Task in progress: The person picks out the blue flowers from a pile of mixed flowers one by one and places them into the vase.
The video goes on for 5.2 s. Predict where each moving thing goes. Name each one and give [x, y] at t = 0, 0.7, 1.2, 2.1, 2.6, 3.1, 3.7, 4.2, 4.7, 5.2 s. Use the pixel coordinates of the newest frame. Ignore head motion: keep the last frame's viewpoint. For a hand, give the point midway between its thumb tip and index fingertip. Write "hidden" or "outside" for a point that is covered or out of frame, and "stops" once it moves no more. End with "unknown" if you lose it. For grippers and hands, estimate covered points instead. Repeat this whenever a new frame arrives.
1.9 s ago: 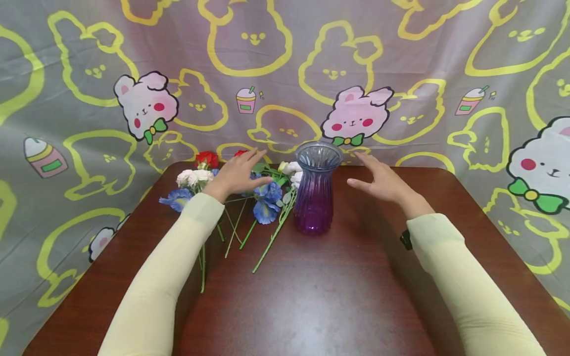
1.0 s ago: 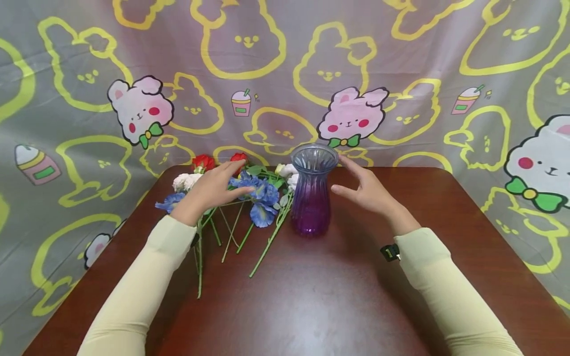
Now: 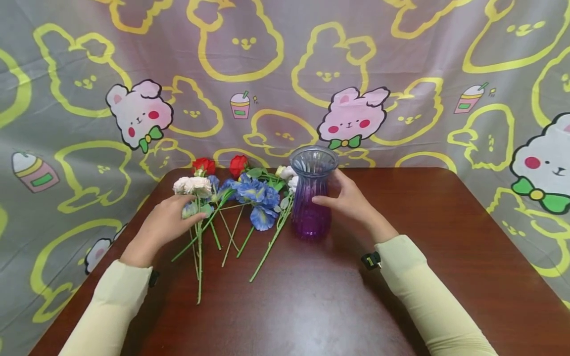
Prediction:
pale pink carnation stem: [197, 205] [197, 205] [196, 204] [195, 203] [182, 196] [158, 198] [155, 204] [158, 206] stops
left hand: [199, 207] [194, 224] [199, 233] [191, 231] [177, 221] [153, 222] [146, 232] [149, 235] [158, 226] [202, 221]

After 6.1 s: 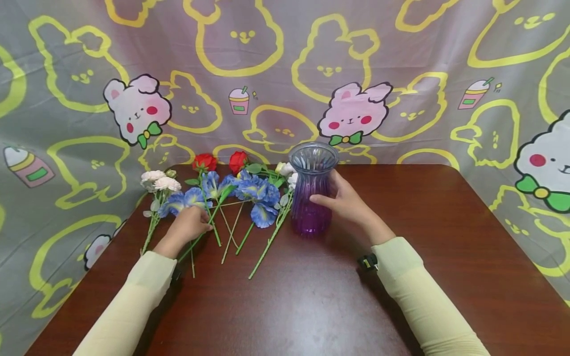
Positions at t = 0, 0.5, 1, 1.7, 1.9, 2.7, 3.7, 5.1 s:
yellow tulip with green stem: [223, 197] [222, 194] [215, 181] [255, 185] [270, 192] [282, 209] stops
left hand: [209, 226] [208, 225] [205, 212] [242, 220] [256, 226] [266, 240] [259, 232] [223, 206]

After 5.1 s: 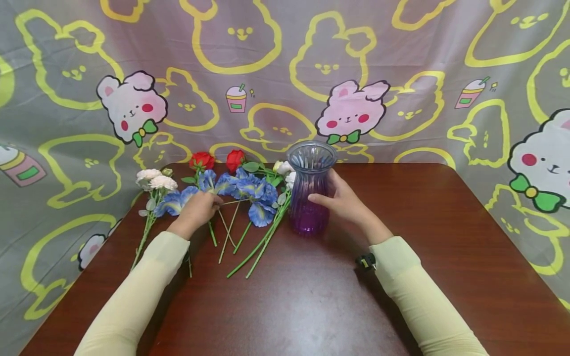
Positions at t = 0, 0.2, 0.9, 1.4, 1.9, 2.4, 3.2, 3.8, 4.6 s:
blue iris flower: [260, 201] [260, 201] [258, 195] [254, 187] [256, 180] [259, 161] [263, 118] [286, 98] [326, 102]
left hand: [220, 206] [221, 205] [221, 204] [222, 199] [228, 197] [239, 187] [255, 167] [279, 161] [310, 168]
right hand: [312, 178] [312, 178] [312, 179] [312, 179] [311, 178] [311, 178] [315, 176] [336, 146] [313, 139]

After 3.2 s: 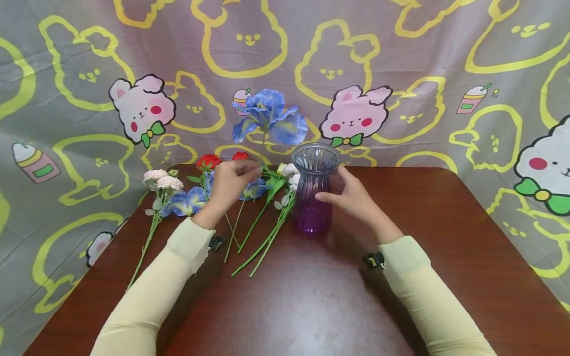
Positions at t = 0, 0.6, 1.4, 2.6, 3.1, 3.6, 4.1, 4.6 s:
blue iris flower: [269, 121] [293, 101] [331, 105] [335, 97] [349, 74] [364, 39] [333, 56] [313, 90]
left hand: [261, 167] [285, 162] [315, 169] [306, 174] [295, 175] [305, 179] [310, 183] [310, 184]
right hand: [319, 177] [340, 148] [318, 140] [324, 132] [336, 112] [348, 77] [324, 92] [313, 119]

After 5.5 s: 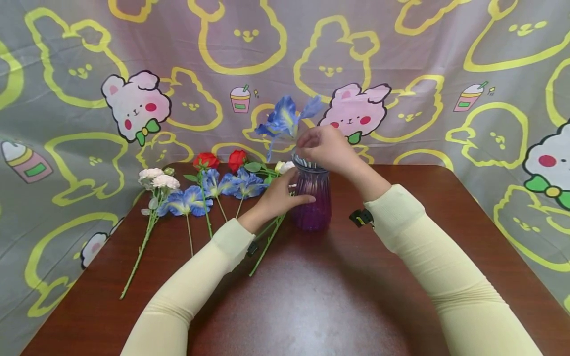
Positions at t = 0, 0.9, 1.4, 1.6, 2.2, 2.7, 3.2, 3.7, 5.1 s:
blue iris flower: [288, 122] [287, 135] [286, 138] [287, 144] [293, 149] [302, 154] [305, 154] [308, 156] [309, 158]
right hand: [298, 151] [301, 161] [300, 161] [302, 160] [308, 152] [319, 146] [328, 142] [335, 145] [318, 172]

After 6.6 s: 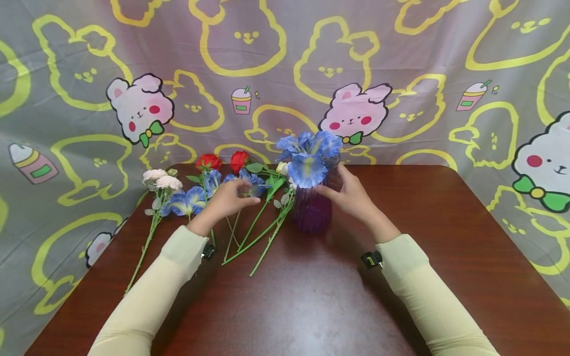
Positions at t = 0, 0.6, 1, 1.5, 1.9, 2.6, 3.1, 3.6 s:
blue iris flower: [251, 184] [251, 184] [250, 185] [250, 185] [253, 184] [248, 166] [247, 149] [242, 132]
left hand: [255, 193] [239, 217] [238, 219] [236, 223] [233, 221] [237, 209] [242, 196] [245, 184]

